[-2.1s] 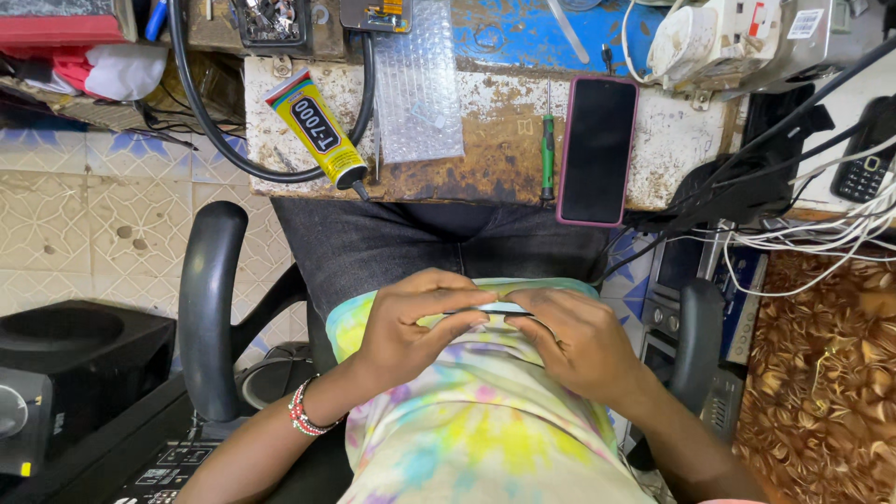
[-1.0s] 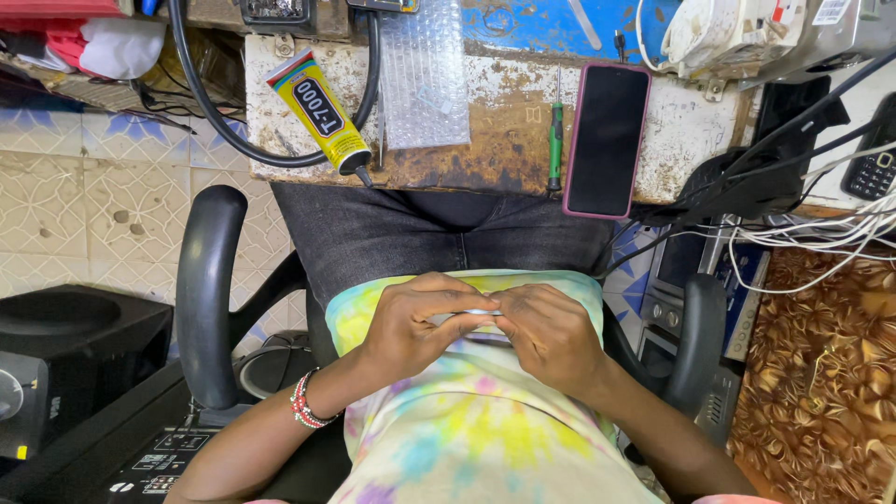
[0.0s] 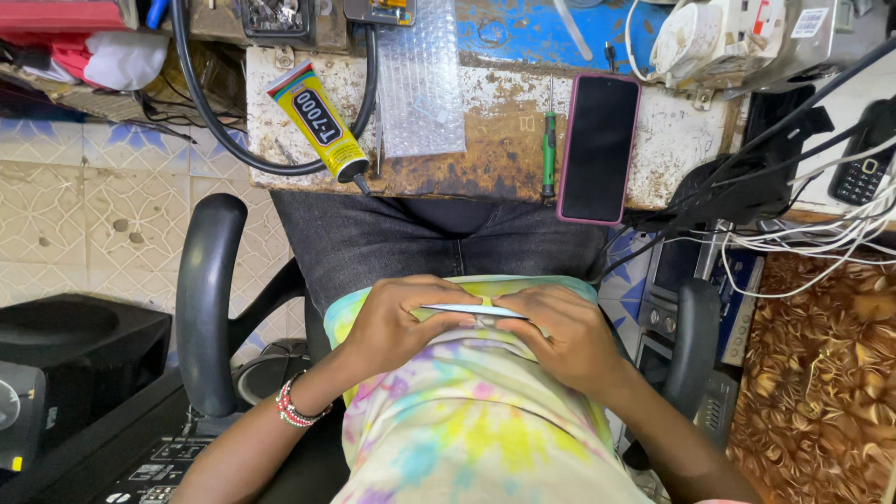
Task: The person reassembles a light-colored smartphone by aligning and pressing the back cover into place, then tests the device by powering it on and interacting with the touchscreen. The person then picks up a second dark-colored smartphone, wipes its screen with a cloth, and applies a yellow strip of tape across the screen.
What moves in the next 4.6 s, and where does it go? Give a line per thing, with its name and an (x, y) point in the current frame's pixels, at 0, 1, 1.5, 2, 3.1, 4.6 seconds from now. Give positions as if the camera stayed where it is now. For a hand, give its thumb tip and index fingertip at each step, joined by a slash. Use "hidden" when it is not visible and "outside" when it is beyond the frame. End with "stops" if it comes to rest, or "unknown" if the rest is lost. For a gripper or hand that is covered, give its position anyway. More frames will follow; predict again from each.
light blue smartphone: (477, 311) (489, 299) (469, 253) (498, 254) (507, 260) (485, 259)
left hand: (473, 325)/(483, 310) (479, 327)/(477, 274) (513, 286)/(513, 230) (425, 236)/(548, 226) (426, 215)/(551, 225) (394, 200)/(550, 180)
right hand: (503, 324)/(493, 305) (544, 303)/(540, 291) (532, 321)/(518, 280) (588, 313)/(531, 287) (566, 319)/(521, 295) (568, 336)/(506, 291)

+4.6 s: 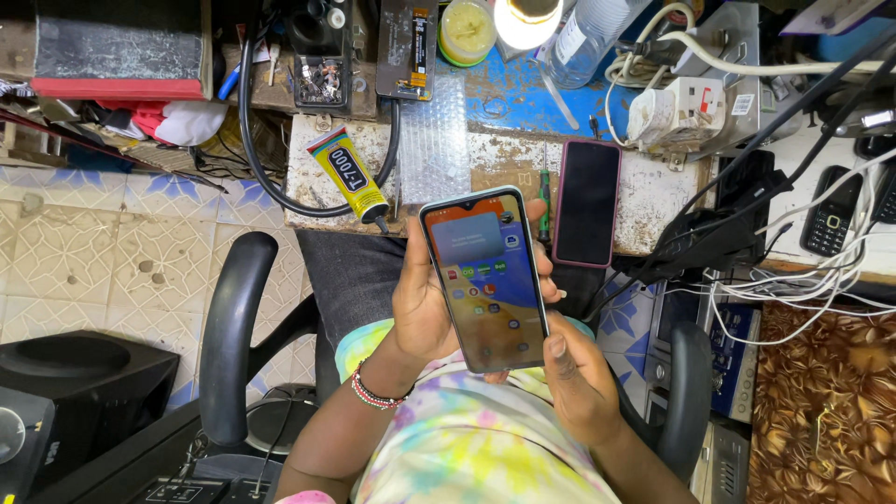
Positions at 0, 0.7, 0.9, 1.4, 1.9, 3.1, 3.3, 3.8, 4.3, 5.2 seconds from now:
light blue smartphone: (486, 281) (494, 284) (490, 288) (482, 290) (479, 289) (520, 251) (478, 277) (473, 294) (478, 297) (494, 299)
left hand: (412, 229)/(539, 217) (533, 316)/(538, 286) (516, 318)/(525, 291) (512, 327)/(518, 302) (511, 326)/(517, 300) (415, 211)/(485, 211) (458, 240)/(471, 210) (468, 274)/(466, 254) (479, 284)/(478, 266) (508, 298)/(524, 285)
right hand: (556, 347)/(504, 314) (549, 350)/(536, 312) (545, 353)/(546, 316) (540, 352)/(537, 321) (535, 344)/(528, 313) (563, 289)/(561, 266) (505, 338)/(513, 301) (507, 338)/(500, 312) (499, 332)/(504, 299) (521, 326)/(518, 297)

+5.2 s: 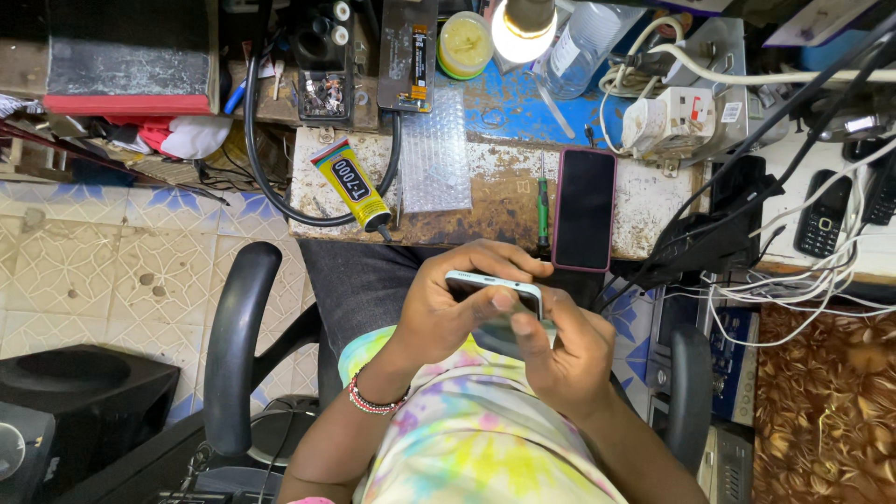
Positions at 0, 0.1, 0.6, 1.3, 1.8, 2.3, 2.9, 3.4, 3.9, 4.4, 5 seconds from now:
light blue smartphone: (497, 304) (501, 305) (527, 315) (543, 335) (535, 335) (533, 338) (490, 346) (467, 347) (467, 344) (468, 346) (474, 360)
left hand: (511, 301)/(526, 289) (518, 313)/(533, 299) (520, 344)/(533, 283) (516, 344)/(536, 330) (529, 356)/(541, 329) (523, 357)/(534, 340) (486, 358)/(492, 344) (474, 361)/(474, 347) (472, 355)/(473, 347) (456, 388)/(456, 368) (454, 418)/(473, 416)
right hand: (523, 330)/(520, 302) (539, 329)/(528, 300) (579, 325)/(555, 302) (570, 364)/(562, 329) (549, 362)/(553, 333) (548, 365)/(548, 336) (506, 369)/(499, 355) (481, 364)/(474, 349) (481, 359)/(471, 349) (470, 385)/(461, 341) (482, 382)/(471, 349)

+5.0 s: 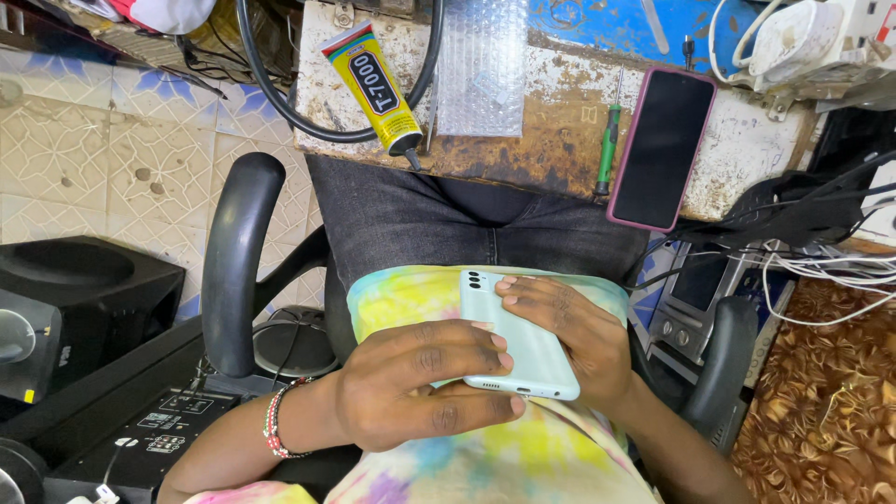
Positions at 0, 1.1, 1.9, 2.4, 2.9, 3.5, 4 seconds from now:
light blue smartphone: (517, 335) (517, 323) (479, 283) (474, 277) (466, 274) (466, 272) (432, 249)
dark smartphone in pink case: (661, 148) (661, 148) (661, 148) (661, 148) (661, 148) (667, 152) (657, 180)
left hand: (492, 409)/(517, 411) (452, 268)/(512, 350) (438, 256)/(512, 324) (428, 251)/(507, 310) (425, 253)/(503, 282) (430, 253)/(504, 271) (388, 230)/(480, 281)
right hand: (519, 356)/(509, 315) (603, 260)/(608, 305) (668, 263)/(674, 218) (686, 261)/(706, 223) (635, 240)/(705, 207) (611, 229)/(715, 194) (616, 262)/(722, 189)

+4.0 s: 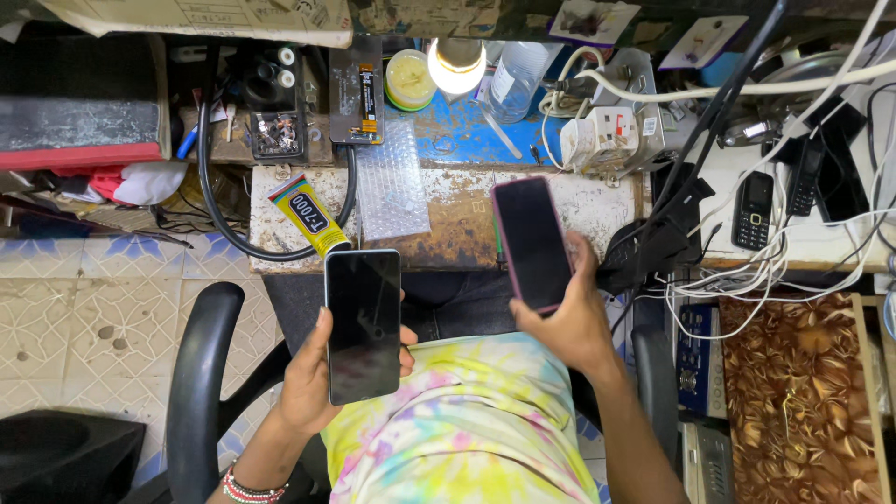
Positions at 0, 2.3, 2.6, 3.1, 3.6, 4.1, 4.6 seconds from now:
light blue smartphone: (364, 326) (368, 263) (343, 258) (392, 259) (404, 262) (389, 274) (389, 270)
left hand: (324, 316)/(410, 347) (326, 246)/(431, 278) (294, 254)/(419, 257) (356, 279)/(422, 280) (400, 312)/(421, 292) (402, 338)/(426, 269) (398, 326)/(426, 262)
right hand: (518, 310)/(572, 240) outside (472, 322)/(481, 333) (462, 293)/(457, 330) (490, 293)/(474, 319) (463, 321)/(483, 359) (466, 352)/(444, 330)

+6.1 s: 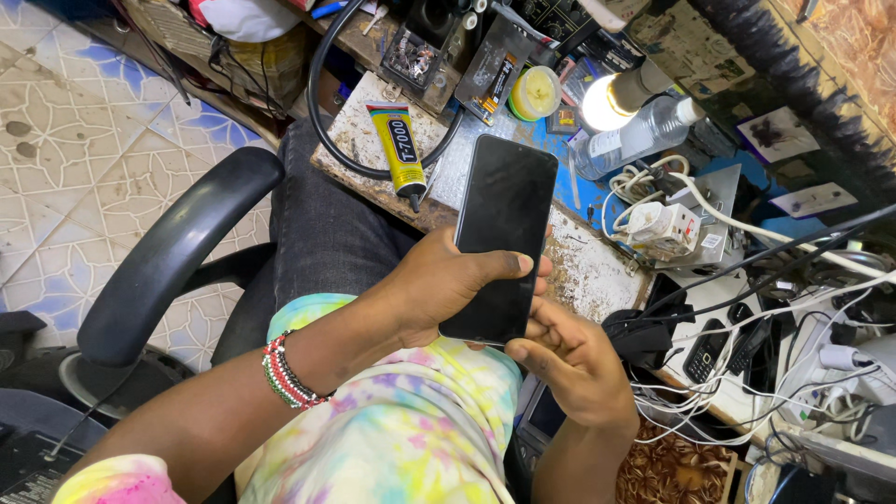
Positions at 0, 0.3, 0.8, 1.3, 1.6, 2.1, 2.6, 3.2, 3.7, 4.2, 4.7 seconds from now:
light blue smartphone: (500, 238) (499, 234) (503, 237) (499, 237) (502, 237) (500, 236) (490, 235) (494, 255) (499, 265) stops
left hand: (531, 269)/(550, 272) (525, 267)/(538, 258) (523, 274)/(535, 269) (523, 275)/(534, 273) (522, 276)/(533, 273) (529, 273)/(525, 276) (515, 240)/(545, 268) (515, 201)/(552, 256) (523, 210)/(552, 274) (525, 216)/(550, 268) (527, 218)/(554, 271)
right hand: (513, 350)/(493, 309) (474, 349)/(486, 315) (487, 353)/(480, 327) (483, 352)/(490, 342) (476, 352)/(483, 340) (476, 348)/(481, 338) (537, 350)/(513, 334) (515, 366)/(511, 372) (518, 345)/(496, 384) (529, 358)/(504, 385) (515, 367)/(522, 392)

